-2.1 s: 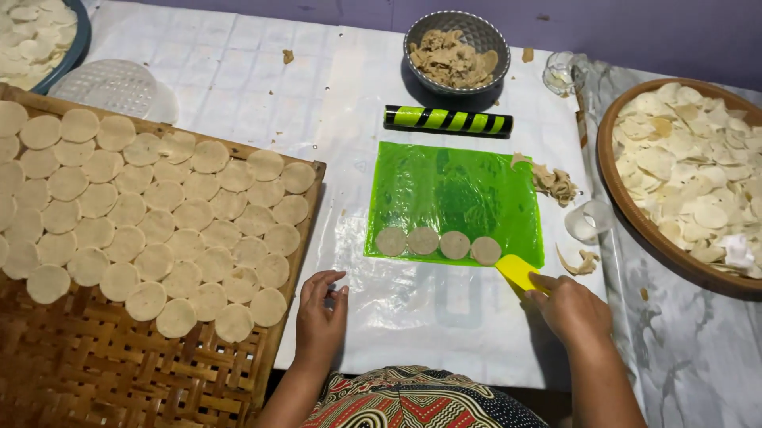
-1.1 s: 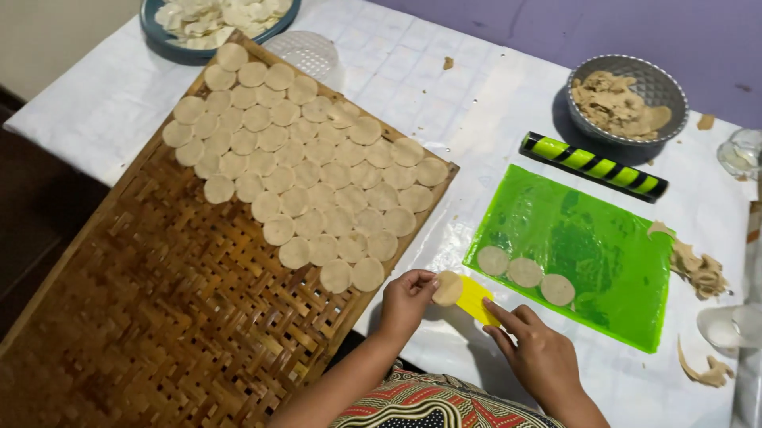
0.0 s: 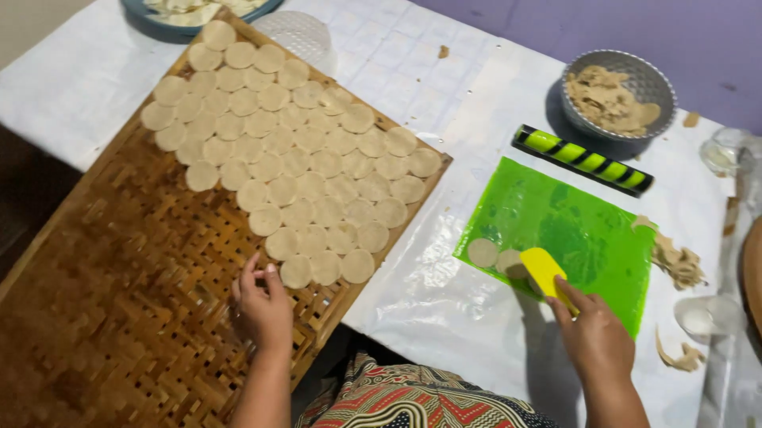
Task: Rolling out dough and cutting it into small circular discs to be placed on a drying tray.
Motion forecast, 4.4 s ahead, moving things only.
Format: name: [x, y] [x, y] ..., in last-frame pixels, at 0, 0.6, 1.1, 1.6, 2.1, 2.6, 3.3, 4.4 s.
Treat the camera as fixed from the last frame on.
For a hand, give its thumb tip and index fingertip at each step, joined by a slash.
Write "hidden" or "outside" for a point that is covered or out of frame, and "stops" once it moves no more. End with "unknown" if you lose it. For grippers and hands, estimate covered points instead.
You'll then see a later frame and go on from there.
yellow plastic spatula: [547, 276] [567, 315] [543, 285] [444, 285] [430, 283] [490, 266] [533, 288] [437, 283]
round dough disc: [540, 279] [540, 279] [516, 261] [408, 270] [274, 273] [258, 275] stops
round dough disc: [511, 263] [511, 263] [511, 263] [511, 263] [511, 263] [511, 263] [510, 262] [293, 264]
left hand: [272, 270]/[258, 256] [377, 267]/[376, 251] [425, 276]/[433, 271] [398, 272]/[397, 267] [262, 280]/[260, 272] [244, 283]/[230, 269] [354, 262]/[343, 241] [308, 258]/[311, 254]
right hand: [551, 304]/[561, 283] [577, 338]/[581, 323] [545, 313]/[552, 290] [456, 310]/[454, 284] [443, 307]/[444, 286] [498, 294]/[504, 274] [546, 310]/[545, 299] [451, 308]/[451, 288]

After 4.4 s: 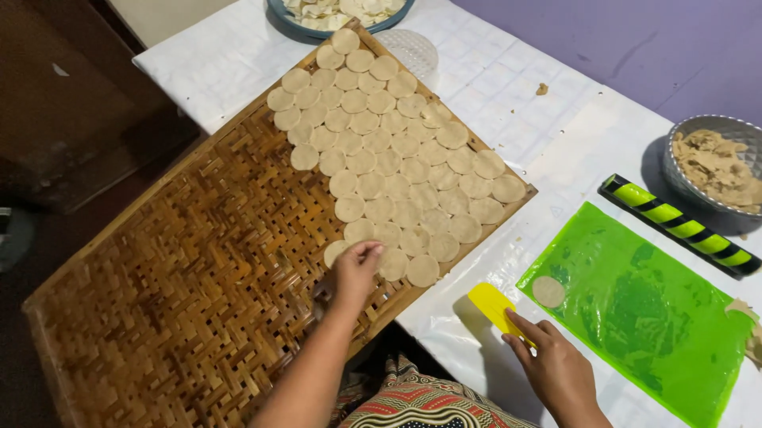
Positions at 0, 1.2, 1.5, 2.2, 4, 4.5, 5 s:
yellow plastic spatula: [498, 310] [580, 324] [579, 319] [493, 301] hidden hidden [480, 241]
round dough disc: [364, 253] [419, 178] stops
round dough disc: [548, 291] [548, 291] [544, 293] [454, 282] [408, 155] stops
woven bamboo drying tray: [264, 240] [264, 240] [264, 240] [264, 240] [292, 242] [296, 262] [321, 206]
left hand: [378, 253]/[381, 249] [366, 233]/[364, 221] [415, 252]/[418, 236] [431, 257]/[438, 257] [262, 110]/[255, 98] [256, 121]/[245, 124] [258, 60]/[249, 67]
right hand: [507, 340]/[511, 320] [580, 355]/[585, 339] [571, 345]/[580, 330] [506, 333]/[508, 305] unknown

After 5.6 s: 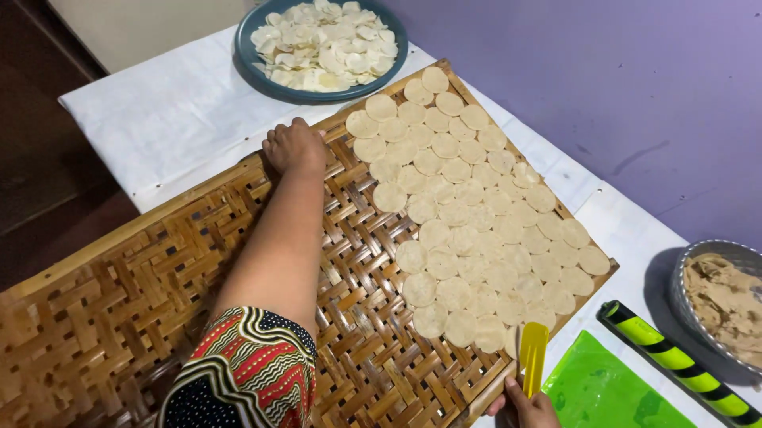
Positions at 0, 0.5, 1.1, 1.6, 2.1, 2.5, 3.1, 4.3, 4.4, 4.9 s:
yellow plastic spatula: [532, 359] [529, 351] outside outside outside stops
woven bamboo drying tray: [333, 291] [327, 287] [352, 267] [422, 283] stops
green and black striped rolling pin: [679, 363] [679, 363] [679, 363] [679, 363] [679, 363] [679, 363] [679, 363] outside outside outside
left hand: [320, 131]/[301, 137] [330, 147]/[313, 128] outside/[520, 393] [494, 427]/[545, 407] [513, 427]/[548, 399] outside/[546, 401] outside outside/[659, 412] [660, 427]/[656, 402] outside/[668, 419]
right hand: [514, 382]/[501, 380] [506, 377]/[499, 402] outside outside outside outside outside outside outside outside

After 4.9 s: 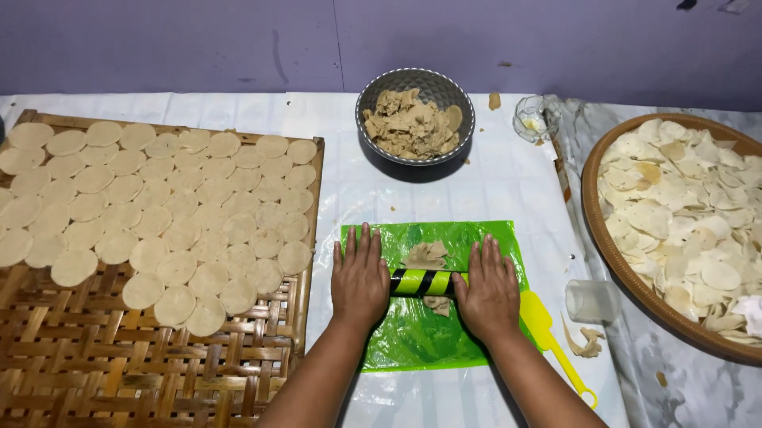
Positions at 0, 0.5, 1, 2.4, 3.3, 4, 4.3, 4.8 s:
green and black striped rolling pin: [425, 283] [425, 272] [428, 293] [434, 305] [415, 274] [418, 292] [418, 257] [434, 247]
clump of dough scraps: [430, 266] [428, 258] [425, 263] [418, 262] [428, 293] [428, 282] [427, 290] [432, 301]
left hand: [382, 259]/[376, 233] [408, 285]/[388, 249] [407, 306]/[394, 273] [395, 331]/[390, 301] [398, 287]/[385, 257] [384, 289]/[376, 259] [384, 228]/[376, 206] [443, 356]/[440, 325]
right hand: [456, 272]/[475, 244] [445, 281]/[456, 242] [448, 311]/[468, 269] [420, 248]/[425, 215] [449, 261]/[456, 245] [445, 283]/[468, 254] [441, 223]/[457, 198] [466, 290]/[481, 257]

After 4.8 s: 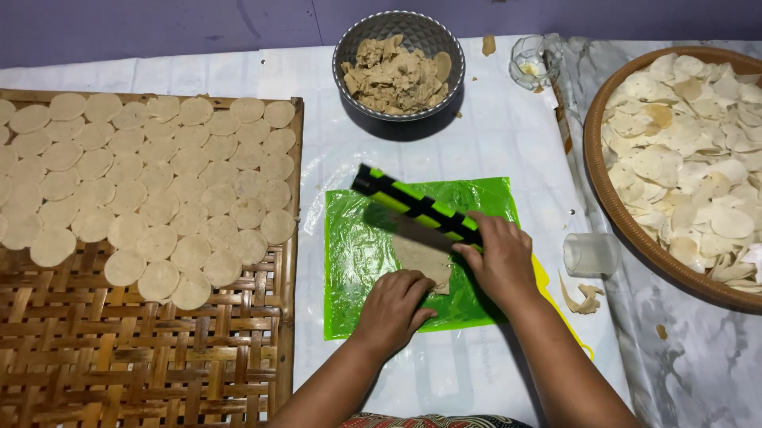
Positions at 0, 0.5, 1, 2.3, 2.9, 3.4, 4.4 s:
green and black striped rolling pin: [426, 209] [448, 224] [420, 261] [418, 268] [415, 238] [412, 201] [413, 188]
clump of dough scraps: [423, 259] [420, 252] [418, 233] [416, 239] [417, 230] stops
left hand: [435, 312]/[431, 282] [369, 238]/[372, 216] [384, 239]/[378, 215] [385, 277]/[376, 245] [398, 231]/[376, 199] [389, 216]/[384, 188] [390, 208]/[382, 176]
right hand: [457, 247]/[471, 214] [486, 263]/[497, 224] [444, 249]/[454, 221] [444, 278]/[457, 245] [431, 228]/[446, 200] [428, 214]/[439, 175] [434, 148]/[446, 160]

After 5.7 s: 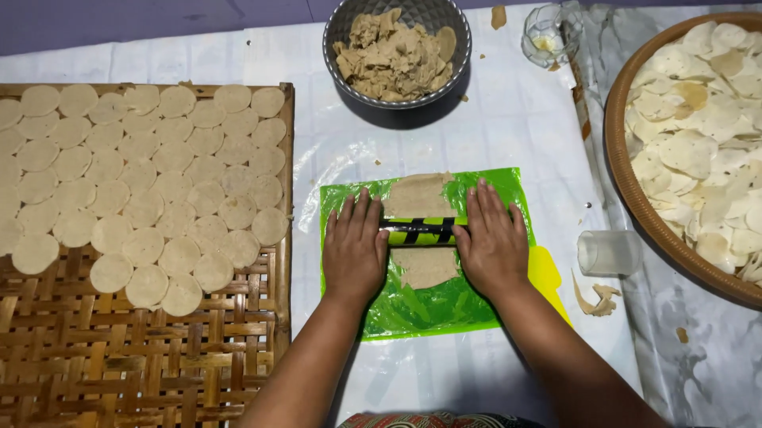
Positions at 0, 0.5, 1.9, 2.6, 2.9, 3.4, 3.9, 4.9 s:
green and black striped rolling pin: [424, 232] [426, 228] [437, 311] [429, 276] [422, 231] [427, 231] [421, 203] [417, 195]
clump of dough scraps: [424, 226] [425, 237] [426, 252] [425, 257] [426, 258] [425, 260] [426, 251] [425, 248]
left hand: [387, 230]/[378, 198] [387, 183]/[366, 153] [400, 312]/[388, 275] [394, 281]/[378, 246] [384, 191]/[371, 167] [384, 234]/[370, 201] [387, 177]/[368, 149] [382, 170]/[367, 146]
right hand: [454, 225]/[469, 191] [456, 174]/[468, 148] [467, 298]/[472, 259] [450, 280]/[474, 242] [443, 192]/[455, 166] [437, 236]/[465, 200] [436, 175]/[454, 148] [434, 167]/[454, 141]

